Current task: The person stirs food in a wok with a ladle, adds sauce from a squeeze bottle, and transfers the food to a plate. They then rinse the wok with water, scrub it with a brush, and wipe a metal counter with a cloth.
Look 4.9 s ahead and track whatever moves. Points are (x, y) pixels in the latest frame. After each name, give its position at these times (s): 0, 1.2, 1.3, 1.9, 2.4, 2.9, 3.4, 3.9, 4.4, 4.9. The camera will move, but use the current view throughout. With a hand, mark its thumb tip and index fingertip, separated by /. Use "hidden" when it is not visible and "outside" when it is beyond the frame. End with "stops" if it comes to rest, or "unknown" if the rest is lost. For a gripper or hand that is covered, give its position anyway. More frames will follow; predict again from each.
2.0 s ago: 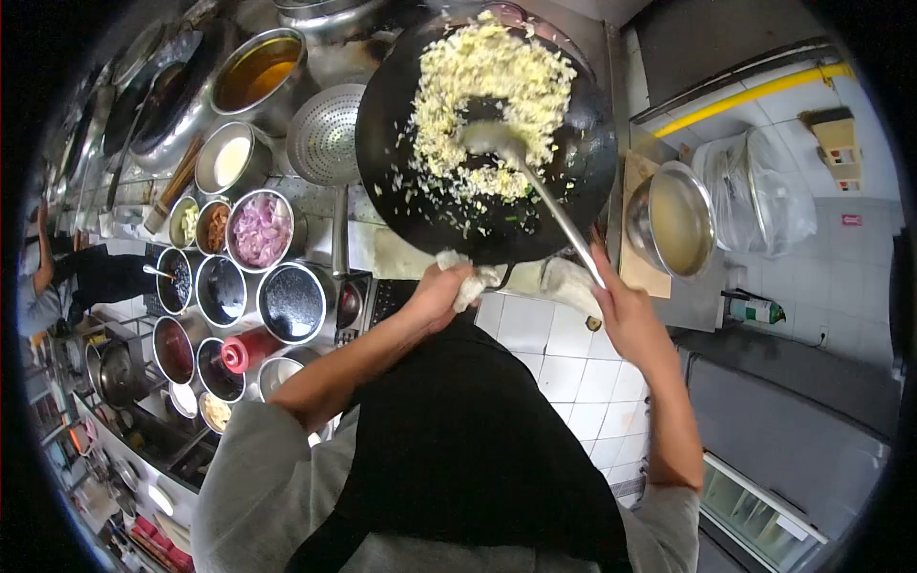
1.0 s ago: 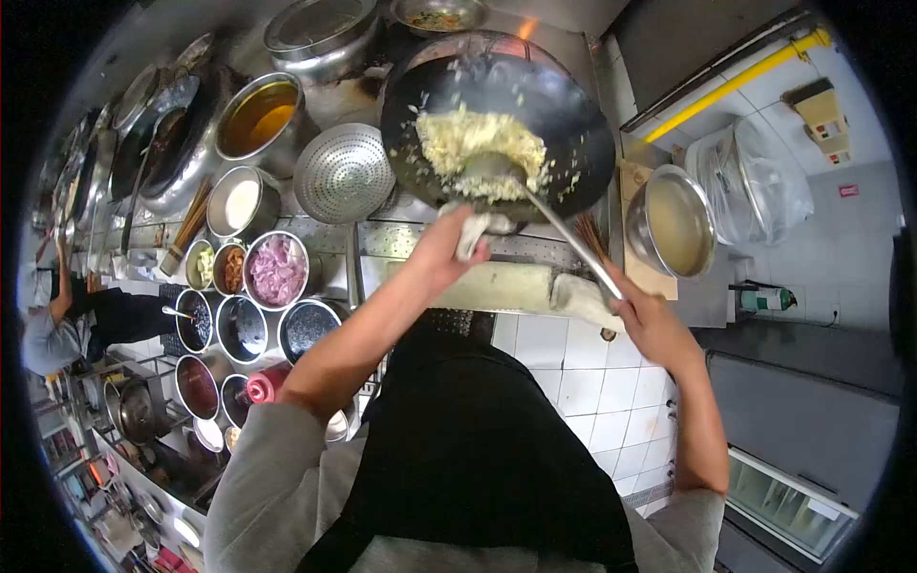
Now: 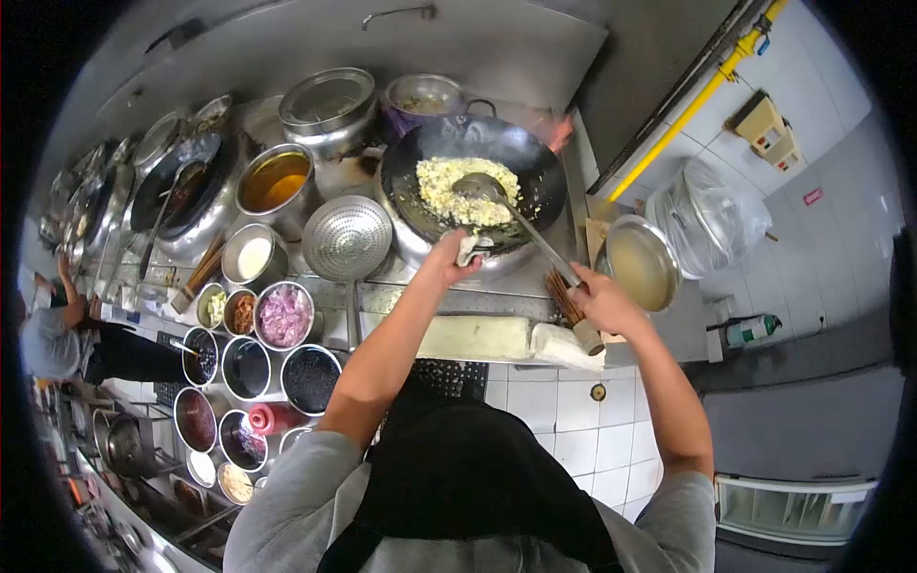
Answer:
black wok: (473, 183) (464, 194) (461, 202) (469, 203) (477, 207) (477, 213) (469, 230) (467, 235) (467, 228) (470, 214)
long-handled metal ladle: (533, 235) (521, 239) (523, 263) (530, 254) (549, 254) (525, 240) (530, 246) (534, 265) (540, 254) (547, 257)
small white cloth: (470, 248) (468, 256) (467, 293) (461, 295) (472, 304) (471, 320) (468, 350) (461, 359) (456, 350) (453, 318)
left hand: (464, 232)/(473, 236) (460, 244)/(467, 247) (459, 277)/(467, 275) (456, 280)/(463, 282) (467, 292)/(471, 294) (469, 310)/(474, 314) (466, 338)/(468, 339) (459, 340)/(462, 340) (455, 334)/(457, 332) (448, 303)/(454, 303)
right hand: (578, 293)/(578, 264) (565, 275)/(567, 273) (580, 297)/(576, 291) (574, 281)/(570, 277) (567, 268)/(566, 263) (558, 280)/(562, 277) (561, 283)/(565, 275) (572, 295)/(572, 290) (581, 284)/(582, 280) (597, 274)/(597, 270)

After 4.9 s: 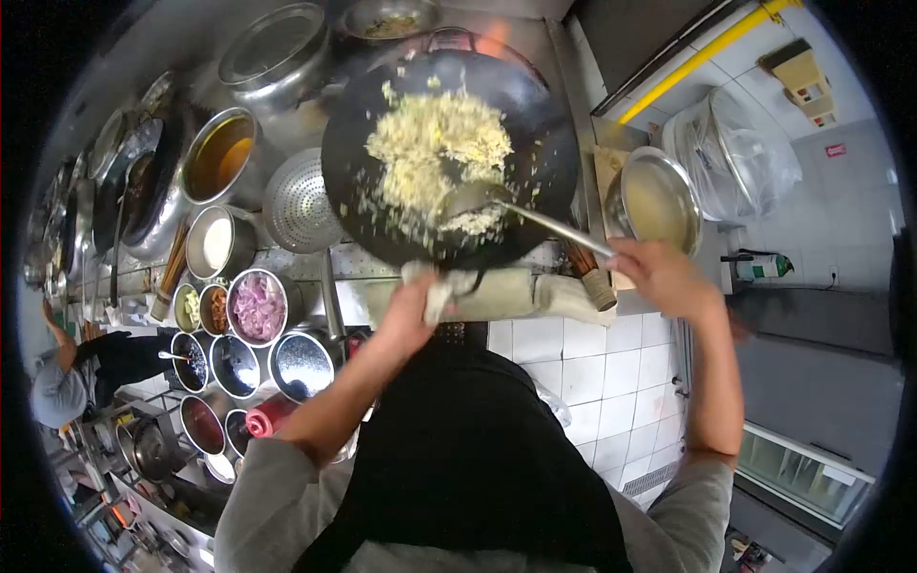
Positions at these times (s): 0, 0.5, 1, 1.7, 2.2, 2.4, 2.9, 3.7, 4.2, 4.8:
black wok: (450, 160) (452, 150) (449, 142) (445, 176) (443, 171) (452, 131) (449, 140) (452, 126) (453, 115) (459, 107)
long-handled metal ladle: (552, 223) (542, 209) (534, 195) (517, 199) (533, 214) (518, 159) (516, 164) (518, 161) (554, 196) (530, 94)
small white cloth: (438, 292) (439, 268) (446, 253) (451, 318) (437, 312) (453, 260) (455, 276) (445, 254) (434, 219) (438, 205)
left hand: (432, 275)/(439, 273) (431, 248)/(440, 250) (437, 234)/(445, 237) (445, 297)/(449, 294) (432, 292)/(440, 289) (445, 245)/(453, 250) (449, 270)/(455, 270) (438, 241)/(446, 246) (426, 196)/(438, 203) (434, 185)/(442, 189)
right hand: (617, 253)/(616, 242) (600, 238)/(596, 230) (577, 232)/(579, 224) (576, 235)/(580, 225) (588, 248)/(586, 233) (558, 204)/(561, 199) (555, 207)/(559, 201) (557, 197)/(560, 191) (597, 224)/(601, 223) (555, 105)/(558, 116)

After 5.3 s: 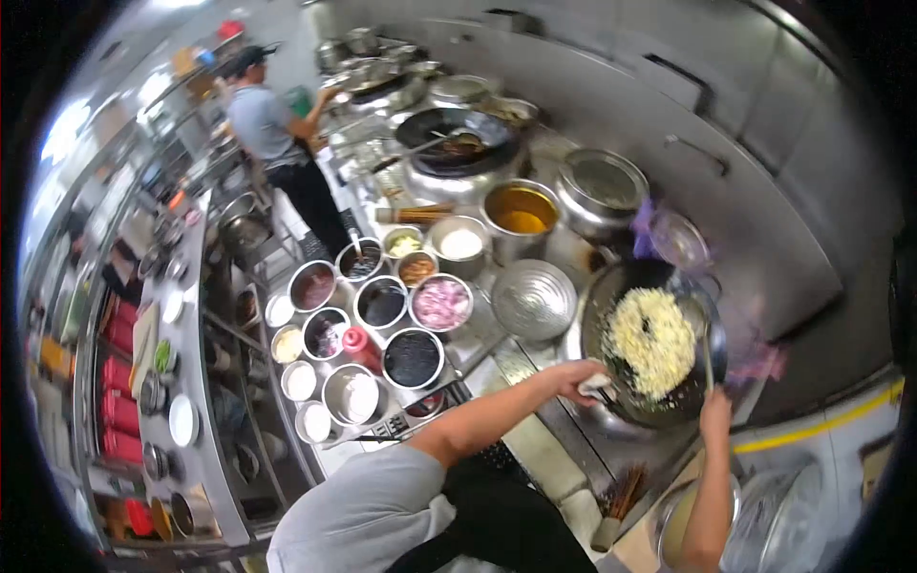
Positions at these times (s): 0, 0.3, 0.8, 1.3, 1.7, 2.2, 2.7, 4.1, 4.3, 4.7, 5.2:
black wok: (653, 341) (640, 353) (636, 363) (641, 359) (639, 358) (651, 347) (638, 352) (622, 374) (643, 359) (640, 362) (646, 358)
long-handled metal ladle: (708, 360) (690, 399) (658, 441) (652, 421) (654, 419) (658, 420) (652, 423) (636, 431) (659, 417) (658, 418) (670, 411)
small white cloth: (596, 385) (591, 425) (565, 424) (573, 422) (578, 414) (596, 398) (590, 406) (537, 442) (579, 410) (573, 412) (575, 418)
left hand: (606, 383)/(611, 378) (600, 405)/(603, 409) (579, 402)/(585, 408) (576, 411)/(579, 417) (584, 400)/(587, 408) (605, 383)/(609, 391) (598, 389)/(604, 398) (555, 428)/(558, 431) (584, 402)/(586, 408) (580, 402)/(583, 410) (580, 408)/(582, 416)
right hand: (709, 392)/(711, 391) (691, 445)/(695, 427) (666, 490)/(673, 470) (644, 471)/(658, 450) (651, 471)/(665, 450) (649, 466)/(662, 447) (651, 497)/(664, 478) (653, 497)/(667, 473) (661, 487)/(672, 466) (662, 489)/(673, 466) (662, 479)/(675, 463)

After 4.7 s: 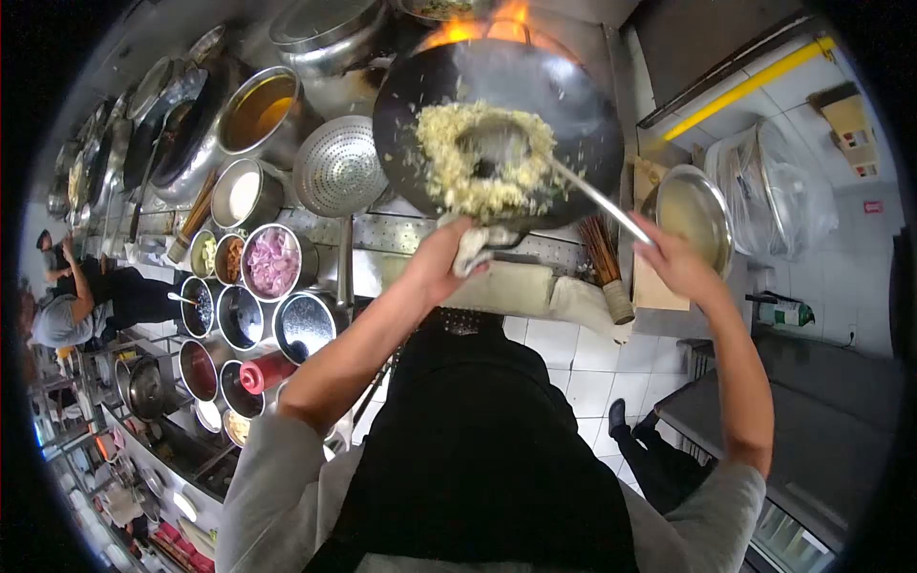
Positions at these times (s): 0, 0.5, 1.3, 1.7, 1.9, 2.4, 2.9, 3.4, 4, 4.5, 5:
black wok: (499, 136) (502, 125) (500, 132) (496, 136) (502, 136) (494, 143) (483, 159) (478, 162) (490, 124) (499, 115) (499, 111)
long-handled metal ladle: (572, 178) (579, 162) (581, 188) (580, 212) (580, 160) (580, 160) (575, 179) (571, 189) (580, 188) (583, 175) (576, 168)
small white cloth: (474, 244) (483, 245) (470, 247) (461, 264) (484, 269) (477, 287) (461, 308) (453, 310) (467, 238) (473, 229) (478, 219)
left hand: (471, 229)/(482, 233) (479, 231)/(488, 237) (468, 239)/(476, 241) (462, 246)/(470, 246) (479, 259)/(484, 259) (476, 267)/(479, 269) (464, 283)/(468, 281) (457, 286)/(463, 283) (464, 223)/(471, 228) (468, 217)/(478, 224) (473, 210)/(481, 217)
right hand: (639, 249)/(632, 217) (631, 239)/(630, 211) (642, 246)/(631, 212) (643, 260)/(635, 223) (623, 229)/(621, 200) (626, 229)/(626, 196) (628, 241)/(627, 205) (642, 256)/(639, 219) (649, 245)/(640, 211) (639, 238)/(630, 204) (632, 232)/(628, 200)

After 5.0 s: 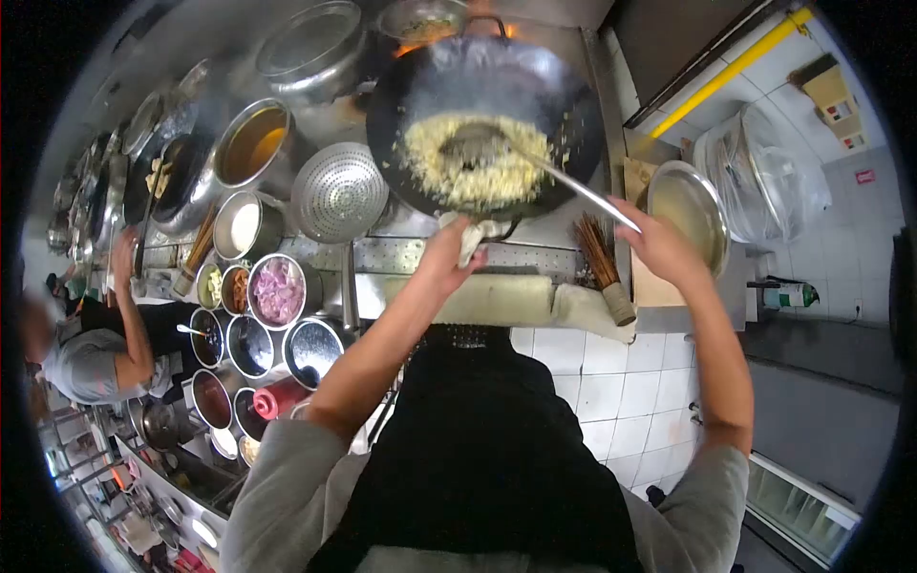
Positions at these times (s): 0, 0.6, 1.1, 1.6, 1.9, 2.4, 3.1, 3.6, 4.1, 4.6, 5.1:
black wok: (484, 129) (480, 117) (474, 114) (477, 121) (473, 136) (471, 147) (474, 197) (472, 197) (476, 195) (474, 186) (471, 168)
long-handled metal ladle: (563, 178) (560, 169) (570, 119) (577, 152) (582, 200) (560, 217) (555, 210) (559, 225) (560, 236) stops
small white cloth: (473, 236) (471, 214) (471, 203) (476, 206) (466, 227) (464, 254) (469, 340) (465, 341) (461, 333) (465, 316) (466, 288)
left hand: (467, 228)/(475, 234) (468, 192)/(477, 199) (470, 182)/(478, 191) (473, 186)/(479, 187) (464, 207)/(472, 213) (459, 239)/(467, 243) (469, 309)/(476, 309) (464, 308)/(471, 309) (460, 305)/(471, 305) (459, 286)/(471, 292) (461, 265)/(469, 271)
right hand: (623, 235)/(617, 204) (602, 217)/(604, 201) (596, 176)/(605, 151) (628, 238)/(627, 201) (645, 257)/(635, 220) (623, 275)/(614, 237) (619, 280)/(617, 243) (622, 295)/(618, 256) (632, 300)/(624, 261) (640, 303)/(631, 262) (644, 296)/(633, 256)

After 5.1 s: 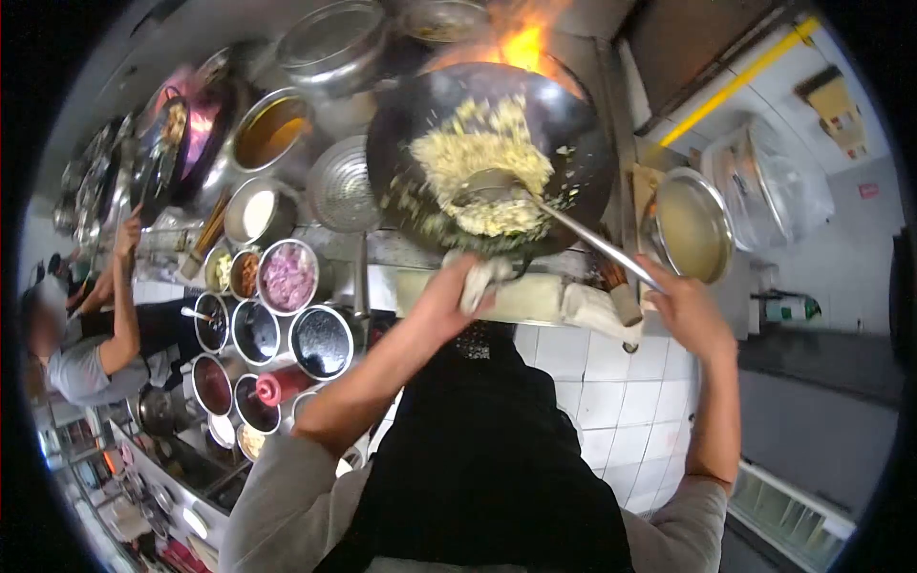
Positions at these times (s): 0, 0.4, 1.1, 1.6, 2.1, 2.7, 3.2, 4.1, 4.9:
black wok: (490, 162) (481, 172) (502, 127) (497, 134) (495, 113) (486, 115) (482, 124) (491, 164) (504, 135)
long-handled metal ladle: (576, 228) (566, 215) (564, 173) (570, 178) (582, 141) (534, 158) (565, 215) (565, 198) (577, 190)
small white cloth: (480, 278) (478, 303) (489, 233) (492, 261) (479, 197) (487, 193) (485, 204) (485, 302) (489, 242)
left hand: (476, 256)/(484, 261) (477, 276)/(485, 280) (485, 228)/(492, 234) (486, 244)/(493, 249) (476, 176)/(487, 186) (482, 175)/(490, 178) (477, 184)/(488, 186) (483, 278)/(488, 280) (484, 231)/(493, 235)
right hand: (653, 290)/(644, 250) (641, 286)/(631, 245) (626, 242)/(617, 204) (631, 252)/(627, 216) (605, 261)/(610, 231) (557, 200)/(559, 202) (614, 275)/(609, 259) (610, 273)/(610, 253) (626, 261)/(626, 241)

